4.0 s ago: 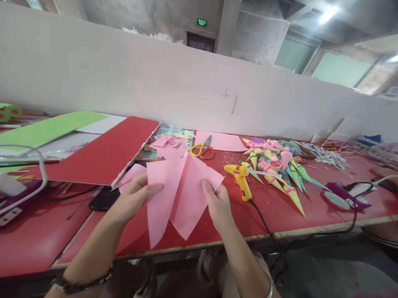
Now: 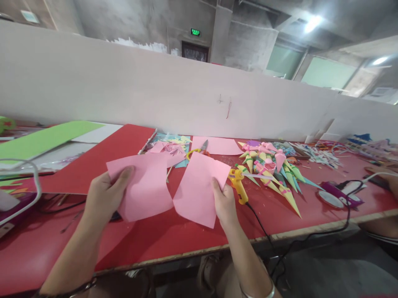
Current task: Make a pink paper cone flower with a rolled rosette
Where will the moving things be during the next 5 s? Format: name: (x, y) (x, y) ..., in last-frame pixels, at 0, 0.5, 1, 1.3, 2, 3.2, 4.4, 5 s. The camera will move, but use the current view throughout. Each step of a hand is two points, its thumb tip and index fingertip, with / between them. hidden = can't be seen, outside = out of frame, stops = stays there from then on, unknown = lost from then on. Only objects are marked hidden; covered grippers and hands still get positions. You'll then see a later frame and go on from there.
pink paper sheet: (199, 189) (205, 184) (190, 214) (190, 214) (189, 220) (189, 218) stops
pink paper half sheet: (143, 185) (127, 167) (178, 165) stops
left hand: (135, 173)/(131, 184) (114, 168)/(116, 176) unknown
right hand: (212, 178)/(205, 186) (221, 176)/(215, 178) (200, 200)/(203, 186) (203, 201)/(206, 177) (208, 214)/(202, 217) (195, 203)/(195, 205) (196, 202)/(196, 203) (196, 201)/(196, 202)

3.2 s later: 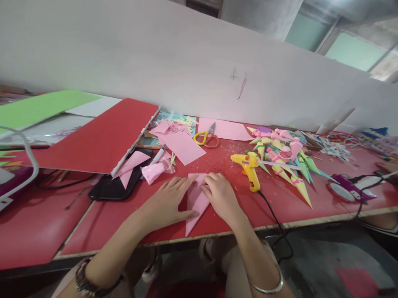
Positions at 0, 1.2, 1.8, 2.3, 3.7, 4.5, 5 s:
pink paper sheet: (196, 201) (196, 199) (196, 199) (197, 198) (201, 194) (198, 195) (190, 186)
left hand: (197, 212)/(197, 180) (191, 223)/(190, 198) (190, 227)/(193, 199) (190, 227)/(193, 197) (188, 231)/(193, 195) (196, 212)/(197, 190) (180, 188)/(184, 185)
right hand: (202, 186)/(202, 189) (203, 185)/(203, 186) (203, 185)/(203, 185) (203, 184)/(203, 186) (231, 180)/(222, 163) (211, 195)/(197, 184) (208, 203)/(211, 170)

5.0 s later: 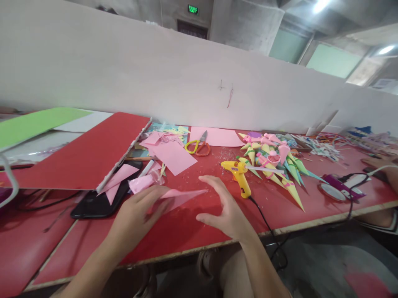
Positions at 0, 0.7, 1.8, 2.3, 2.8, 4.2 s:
pink paper sheet: (178, 198) (193, 208) (194, 201) (194, 209) (193, 203) (192, 204)
left hand: (167, 201)/(173, 198) (179, 231)/(188, 211) (182, 212)/(173, 219) (178, 221)/(187, 221) (181, 211)/(171, 220) (144, 232)/(174, 223)
right hand: (196, 215)/(198, 180) (205, 220)/(191, 207) (197, 209)/(196, 206) (203, 219)/(192, 219) (195, 211)/(193, 199) (214, 209)/(195, 195)

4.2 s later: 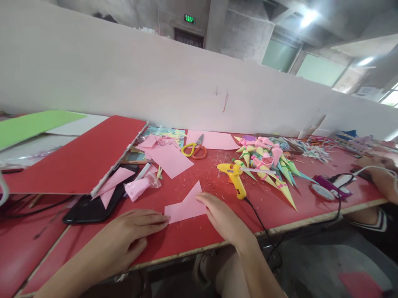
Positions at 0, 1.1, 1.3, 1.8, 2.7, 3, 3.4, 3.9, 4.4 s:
pink paper sheet: (188, 207) (186, 215) (188, 208) stops
left hand: (140, 237)/(170, 227) (163, 228)/(177, 229) (168, 222)/(166, 228) (169, 218)/(159, 223) (168, 217)/(155, 228) (159, 219)/(155, 225) (170, 237)/(183, 224) (159, 233)/(167, 232) (165, 229)/(163, 229)
right hand: (211, 211)/(192, 198) (195, 226)/(184, 228) (190, 223)/(190, 225) (192, 218)/(194, 217) (190, 216)/(194, 218) (189, 217)/(193, 217) (188, 217)/(190, 211) (207, 217)/(196, 203) (201, 214)/(190, 206)

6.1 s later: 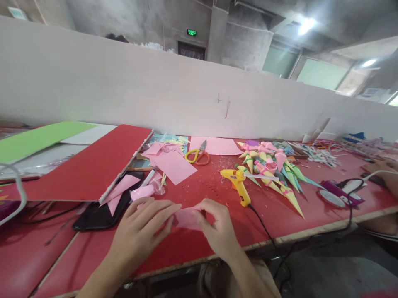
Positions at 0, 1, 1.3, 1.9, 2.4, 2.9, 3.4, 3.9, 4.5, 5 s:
pink paper sheet: (187, 219) (192, 224) (191, 214) (187, 225) (196, 222) (175, 214) (186, 231) (182, 257) (175, 248) (176, 247)
left hand: (172, 215)/(179, 212) (158, 215)/(159, 222) (157, 212)/(160, 219) unknown
right hand: (193, 212)/(191, 223) (202, 203)/(207, 219) (198, 213)/(198, 203) (181, 238)/(178, 220) (183, 235)/(182, 231) (191, 219)/(186, 222) (191, 212)/(201, 227) (188, 213)/(196, 230) (181, 218)/(184, 237) (182, 217)/(188, 236)

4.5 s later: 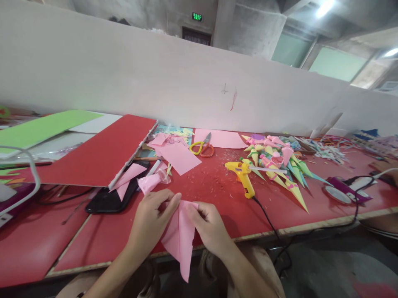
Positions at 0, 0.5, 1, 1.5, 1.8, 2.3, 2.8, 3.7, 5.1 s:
pink paper sheet: (180, 233) (181, 231) (180, 230) (179, 223) (183, 214) (182, 216) (174, 210) (192, 191) (184, 198)
pink paper strip: hidden hidden hidden (189, 229) (197, 210) (197, 211) (200, 205) (202, 203) (204, 228)
left hand: (179, 196)/(170, 214) (180, 195)/(173, 213) (180, 195)/(172, 212) (176, 194)/(168, 209) (177, 197)/(173, 199) (176, 196)/(174, 205) (169, 192)/(168, 199) (193, 209)/(187, 224) (190, 216)/(184, 248)
right hand: (186, 206)/(188, 223) (187, 205)/(192, 222) (187, 206)/(193, 223) (185, 215)/(187, 221) (196, 201)/(192, 211) (199, 197)/(207, 213) (196, 198)/(198, 209) (194, 198)/(192, 213) (205, 192)/(205, 179)

